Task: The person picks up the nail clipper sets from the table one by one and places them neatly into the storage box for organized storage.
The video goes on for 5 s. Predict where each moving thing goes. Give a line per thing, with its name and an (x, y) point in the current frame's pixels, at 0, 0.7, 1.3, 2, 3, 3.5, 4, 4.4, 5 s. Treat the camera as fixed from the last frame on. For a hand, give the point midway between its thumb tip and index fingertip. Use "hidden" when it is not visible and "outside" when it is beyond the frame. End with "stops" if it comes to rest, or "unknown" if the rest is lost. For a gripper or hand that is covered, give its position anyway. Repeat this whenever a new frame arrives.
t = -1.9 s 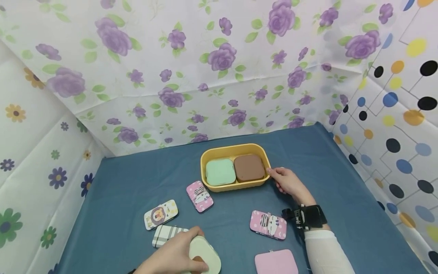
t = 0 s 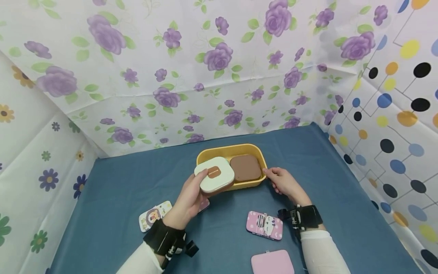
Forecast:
cream square case with brown label: (214, 174) (228, 161) (238, 163) (245, 164) stops
left hand: (204, 168) (217, 156) (227, 156) (236, 156) (235, 157) (235, 157) (235, 157) (233, 155) (225, 153)

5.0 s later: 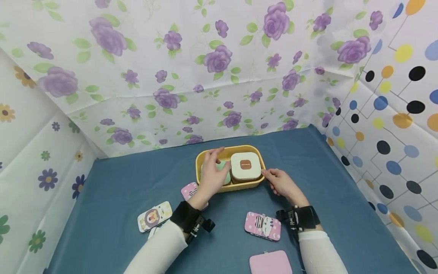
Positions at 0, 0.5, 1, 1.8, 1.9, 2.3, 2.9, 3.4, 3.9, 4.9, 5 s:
pink polka-dot cat case: (193, 196) (193, 196) (193, 196) (195, 199) (195, 199) (195, 200) (194, 203) (188, 202) (190, 205) (196, 196) (198, 195)
left hand: (224, 154) (197, 173) (188, 192) (194, 199) (195, 199) (196, 198) (195, 201) (193, 203) (195, 204) (202, 196) (203, 195)

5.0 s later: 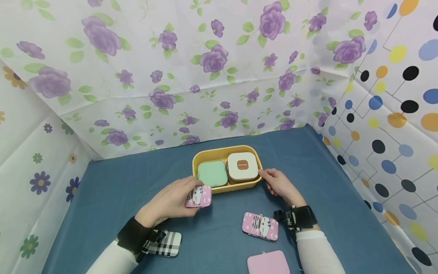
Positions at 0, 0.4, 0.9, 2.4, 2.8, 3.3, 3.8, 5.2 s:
pink polka-dot cat case: (195, 196) (200, 186) (208, 174) (212, 163) stops
left hand: (200, 196) (205, 184) (211, 173) (214, 162) (216, 161) (216, 161) (216, 162) (164, 201)

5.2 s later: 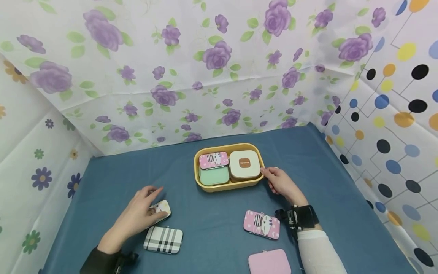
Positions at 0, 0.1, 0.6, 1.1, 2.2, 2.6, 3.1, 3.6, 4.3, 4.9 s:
white and yellow cartoon case: (156, 213) (156, 213) (155, 213) (155, 214) (155, 214) (155, 214) (155, 214) (159, 211) (172, 198) (192, 185)
left hand: (165, 198) (164, 202) (164, 208) (162, 210) (163, 212) (163, 213) (164, 212) (166, 210) (179, 195) (197, 183)

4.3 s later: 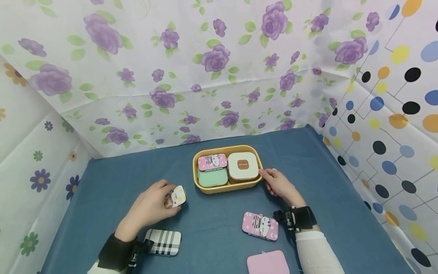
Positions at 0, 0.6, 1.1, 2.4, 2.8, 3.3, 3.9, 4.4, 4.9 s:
white and yellow cartoon case: (170, 199) (190, 186) (205, 178) (215, 174) (216, 175) stops
left hand: (178, 197) (196, 185) (209, 177) (219, 174) (219, 178) (218, 179) (218, 180) (217, 178) (216, 176)

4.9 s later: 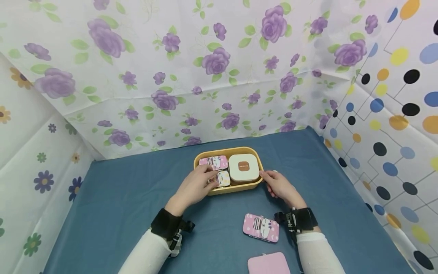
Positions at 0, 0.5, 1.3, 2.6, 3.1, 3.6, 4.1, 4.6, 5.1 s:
black and white plaid case: (174, 246) (174, 246) (174, 246) (163, 244) (164, 243) (163, 243) (164, 244) (165, 240) (169, 236)
left hand: (217, 178) (202, 184) (181, 209) (176, 245) (174, 245) (174, 245) (175, 245) (175, 242) (178, 238)

